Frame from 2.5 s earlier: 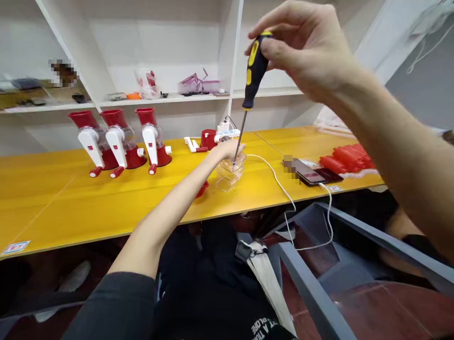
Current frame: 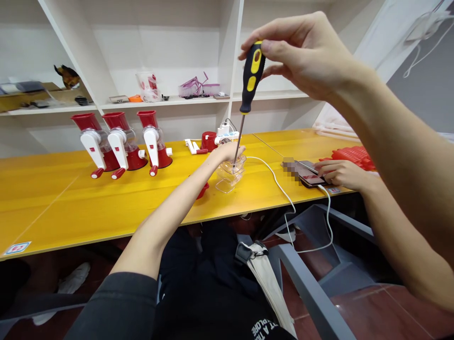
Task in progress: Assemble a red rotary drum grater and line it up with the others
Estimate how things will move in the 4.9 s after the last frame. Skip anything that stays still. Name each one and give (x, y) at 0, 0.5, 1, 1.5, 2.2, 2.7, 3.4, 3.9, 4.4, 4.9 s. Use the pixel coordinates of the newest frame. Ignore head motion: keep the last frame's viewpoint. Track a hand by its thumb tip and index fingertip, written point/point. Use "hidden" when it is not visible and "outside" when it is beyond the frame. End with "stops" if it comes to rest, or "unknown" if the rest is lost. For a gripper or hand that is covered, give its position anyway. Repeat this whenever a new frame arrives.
right hand: (256, 51)/(245, 49) (248, 55)/(244, 48) (251, 57)/(241, 45) (242, 57)/(244, 50) (244, 58)/(244, 51) (253, 53)/(249, 46) (253, 52)/(252, 48) (258, 39)/(249, 49) (245, 52)/(247, 54) (250, 52)/(246, 52)

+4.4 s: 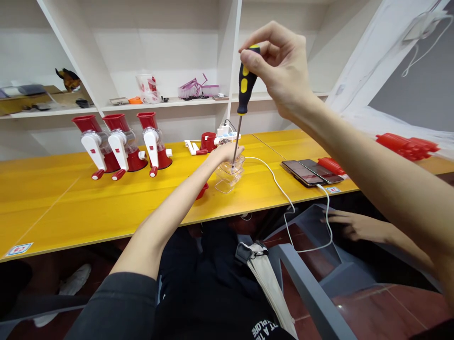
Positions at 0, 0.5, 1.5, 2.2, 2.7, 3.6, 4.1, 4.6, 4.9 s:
right hand: (240, 57)/(243, 58) (245, 57)/(242, 56) (246, 53)/(238, 57) (240, 51)/(233, 59) (240, 56)/(236, 60) (246, 55)/(239, 55) (239, 56)/(239, 58) (245, 68)/(243, 57) (243, 70)/(242, 58)

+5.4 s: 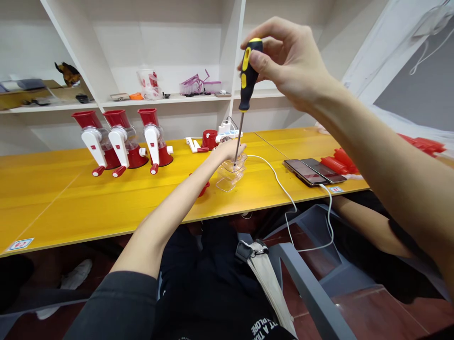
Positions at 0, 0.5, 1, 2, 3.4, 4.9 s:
black and yellow screwdriver: (245, 97) (244, 96) (281, 64) (248, 172) stops
clear plastic grater housing: (231, 172) (231, 172) (231, 172) (225, 161) (225, 163) (245, 158)
red food pusher: (204, 190) (204, 190) (204, 190) (204, 190) (187, 166) hidden
left hand: (241, 147)/(239, 153) (242, 148)/(238, 155) (243, 146)/(238, 154) (239, 127)/(237, 133) (186, 167)/(183, 165) (189, 169)/(189, 163)
right hand: (243, 57)/(245, 50) (240, 53)/(239, 50) outside (245, 180)/(239, 177) (239, 156)/(239, 156) (234, 160)/(255, 143)

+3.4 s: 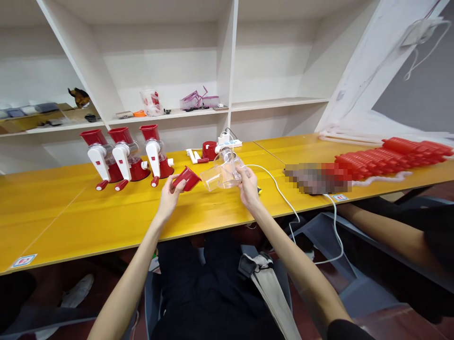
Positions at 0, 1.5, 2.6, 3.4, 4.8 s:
clear plastic grater housing: (224, 175) (243, 170) (240, 166) (242, 168) (205, 164)
red food pusher: (186, 180) hidden (174, 187) stops
red grater base with white knob: (210, 150) (210, 150) (209, 140) (208, 186) (207, 201)
left hand: (185, 181)/(183, 178) (189, 181)/(190, 175) (214, 140)/(203, 128) (213, 183)/(199, 165) (209, 202)/(201, 187)
right hand: (237, 168)/(238, 168) (233, 172)/(252, 155) (234, 173)/(256, 155) (237, 168)/(244, 158) (205, 163)/(210, 151)

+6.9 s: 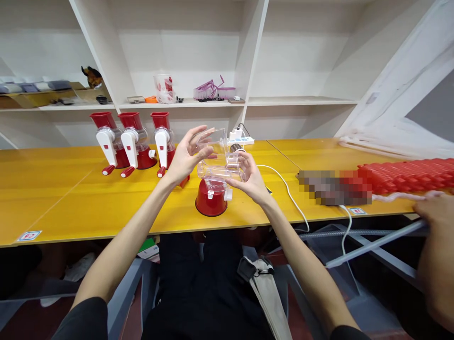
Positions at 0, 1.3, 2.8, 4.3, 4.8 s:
clear plastic grater housing: (221, 162) (217, 162) (214, 161) (211, 165) (209, 165)
left hand: (214, 153)/(208, 131) (217, 197)/(204, 180) (216, 190)/(201, 179) (217, 196)/(208, 177) (216, 191)/(210, 174)
right hand: (224, 181)/(233, 154) (219, 159)/(227, 135) (201, 172)/(216, 149) (221, 167)/(212, 158) (218, 169)/(209, 159)

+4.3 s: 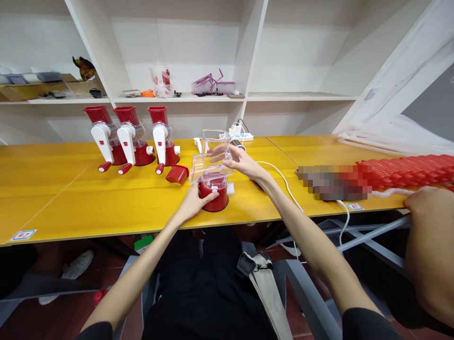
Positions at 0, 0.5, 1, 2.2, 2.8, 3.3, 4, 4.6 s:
right hand: (222, 163)/(213, 154) (219, 165)/(210, 155) (220, 164)/(211, 155) (207, 162)/(219, 157) (203, 148)/(199, 135) (201, 152)/(218, 155) (196, 148)/(217, 152) (196, 147)/(215, 150)

